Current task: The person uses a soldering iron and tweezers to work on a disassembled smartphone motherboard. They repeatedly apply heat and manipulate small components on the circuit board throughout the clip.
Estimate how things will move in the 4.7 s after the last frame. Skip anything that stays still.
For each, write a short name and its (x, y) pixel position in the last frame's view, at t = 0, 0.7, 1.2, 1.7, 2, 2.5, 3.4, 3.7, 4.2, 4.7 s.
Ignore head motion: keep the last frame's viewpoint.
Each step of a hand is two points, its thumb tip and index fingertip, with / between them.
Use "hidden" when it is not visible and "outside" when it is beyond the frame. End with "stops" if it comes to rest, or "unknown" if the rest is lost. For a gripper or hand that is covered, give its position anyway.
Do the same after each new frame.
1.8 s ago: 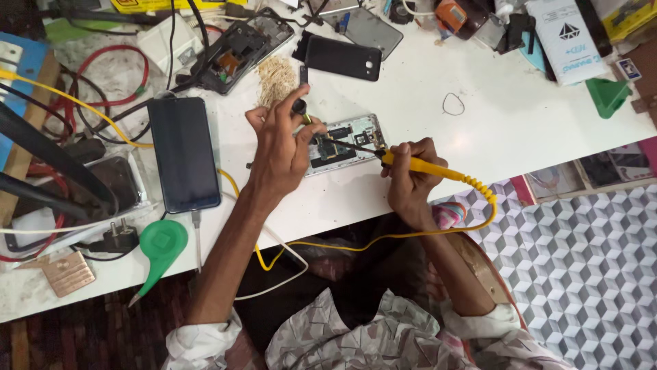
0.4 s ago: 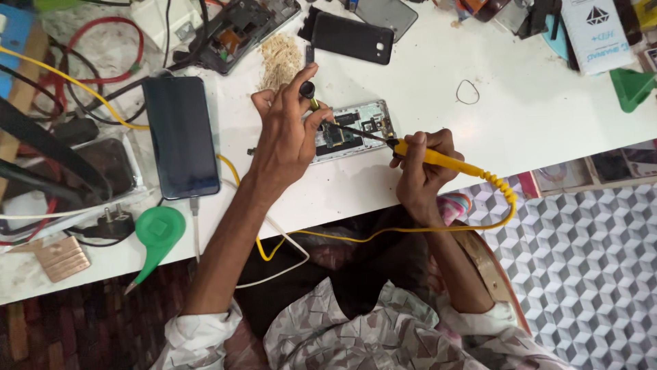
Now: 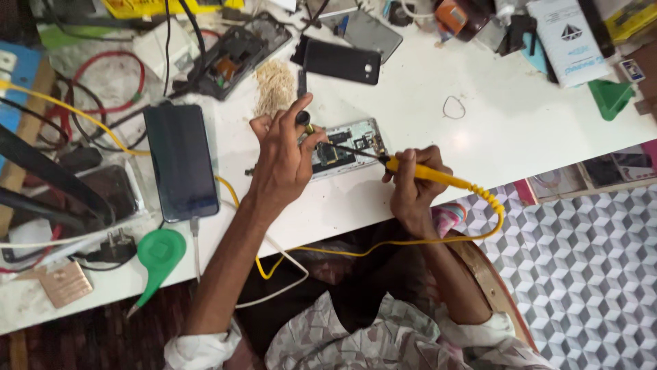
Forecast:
yellow soldering iron: (409, 168) (432, 162) (418, 160) (413, 165) (411, 164) (426, 167) (422, 169) (431, 167) (425, 147) (409, 145)
right hand: (409, 151)/(406, 162) (426, 157)/(431, 144) (433, 145)/(415, 158) (424, 147)/(407, 160) (422, 148)/(407, 161) (442, 149)/(422, 162) (437, 152)/(420, 168) (446, 147)/(424, 159) (441, 134)/(419, 141) (409, 131)/(400, 141)

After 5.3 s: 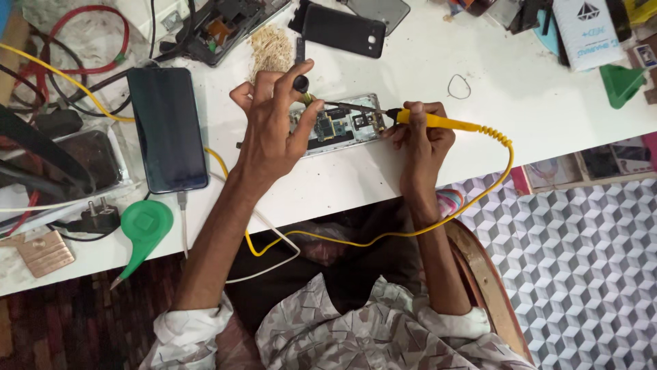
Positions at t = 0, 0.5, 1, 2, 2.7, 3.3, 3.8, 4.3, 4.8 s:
yellow soldering iron: (415, 118) (413, 117) (410, 117) (396, 133) (425, 146) (437, 146) (455, 134) (464, 128) (487, 110)
green and black precision screwdriver: (307, 98) (303, 97) (294, 98) (293, 100) (294, 88) (296, 91) (292, 89) (299, 91) (301, 88)
left hand: (321, 107)/(309, 63) (316, 102)/(300, 59) (308, 104)/(294, 58) (297, 110)/(282, 54) (308, 94)/(282, 55) (307, 98)/(291, 55) (303, 100)/(286, 54) (311, 101)/(294, 60) (312, 99)/(297, 59)
right hand: (416, 103)/(405, 111) (415, 106)/(404, 107) (409, 107)/(398, 110) (390, 119)/(389, 121) (435, 127)/(422, 145) (453, 129)/(436, 142) (472, 125)/(454, 125) (465, 121)/(467, 115) (504, 104)/(489, 97)

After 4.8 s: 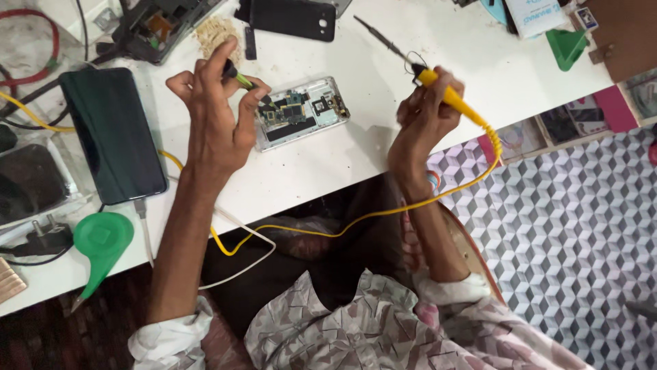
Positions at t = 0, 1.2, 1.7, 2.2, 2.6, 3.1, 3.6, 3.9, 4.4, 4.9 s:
yellow soldering iron: (435, 85) (436, 85) (430, 94) (418, 111) (388, 117) (389, 125) (401, 111) (406, 103) (390, 116) (392, 115)
green and black precision screwdriver: (243, 80) (234, 85) (250, 85) (239, 79) (244, 82) (242, 84) (248, 86) (247, 86) (253, 91) (252, 90)
left hand: (258, 92)/(233, 49) (252, 90)/(215, 48) (261, 101)/(243, 55) (253, 89)/(222, 40) (260, 91)/(233, 43) (258, 92)/(233, 45) (261, 94)/(240, 44) (260, 97)/(239, 47) (261, 100)/(244, 50) (263, 99)/(245, 49)
right hand: (450, 77)/(436, 71) (440, 83)/(440, 73) (431, 90)/(431, 80) (432, 95)/(419, 107) (389, 109)/(388, 114) (392, 113)/(391, 118) (412, 95)/(401, 105) (422, 86)/(407, 98) (397, 102)/(390, 109) (403, 98)/(393, 108)

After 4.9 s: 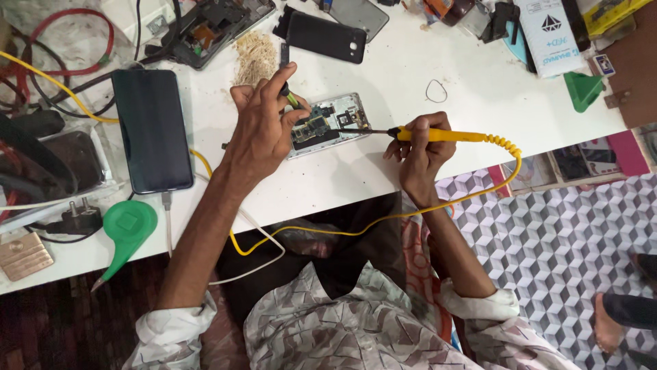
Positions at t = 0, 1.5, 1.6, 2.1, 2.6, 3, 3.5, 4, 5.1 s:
yellow soldering iron: (415, 135) (425, 140) (426, 140) (425, 134) (421, 133) (429, 131) (432, 132) (433, 134) (414, 135)
right hand: (427, 120)/(416, 129) (433, 125)/(422, 132) (436, 126)/(423, 133) (437, 120)/(422, 128) (432, 116)/(417, 126) (444, 120)/(427, 127) (449, 119)/(430, 126) (452, 120)/(432, 127) (425, 120)/(413, 130)

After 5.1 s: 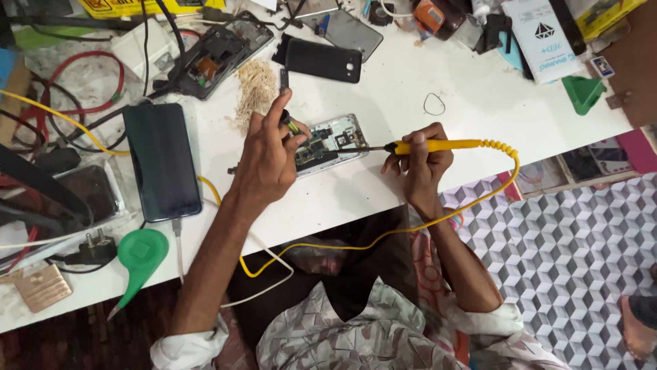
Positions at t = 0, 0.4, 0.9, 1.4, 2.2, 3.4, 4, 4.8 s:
yellow soldering iron: (412, 147) (411, 147) (410, 143) (408, 144) (401, 142) (400, 139) (423, 126) (400, 140)
right hand: (422, 132)/(411, 142) (423, 133)/(413, 143) (419, 131)/(409, 139) (418, 130)/(409, 140) (407, 128)/(399, 135) (407, 128)/(401, 135) (440, 116)/(424, 120) (410, 129)/(401, 134)

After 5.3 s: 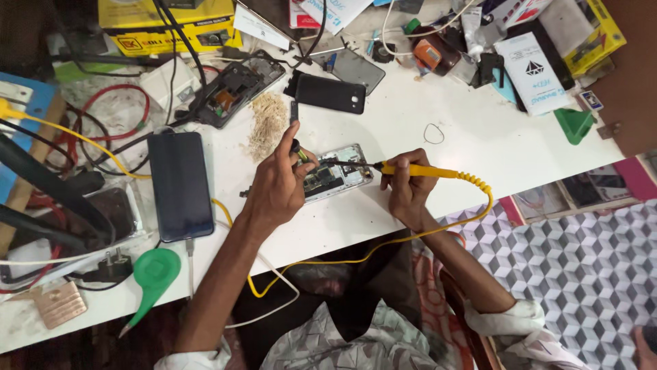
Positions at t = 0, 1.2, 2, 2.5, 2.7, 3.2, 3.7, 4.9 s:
yellow soldering iron: (397, 169) (389, 175) (369, 169) (407, 178) (406, 183) (405, 190) (399, 195) (404, 188)
left hand: (304, 165)/(293, 120) (297, 165)/(291, 118) (302, 161)/(292, 118) (303, 159)/(291, 118) (303, 162)/(294, 121) (298, 155)/(285, 120) stops
right hand: (405, 160)/(396, 164) (391, 158)/(385, 168) (362, 152)/(363, 167) (419, 166)/(407, 173) (421, 173)/(408, 179) (420, 180)/(408, 184) (411, 180)/(398, 189) (423, 174)/(408, 185)

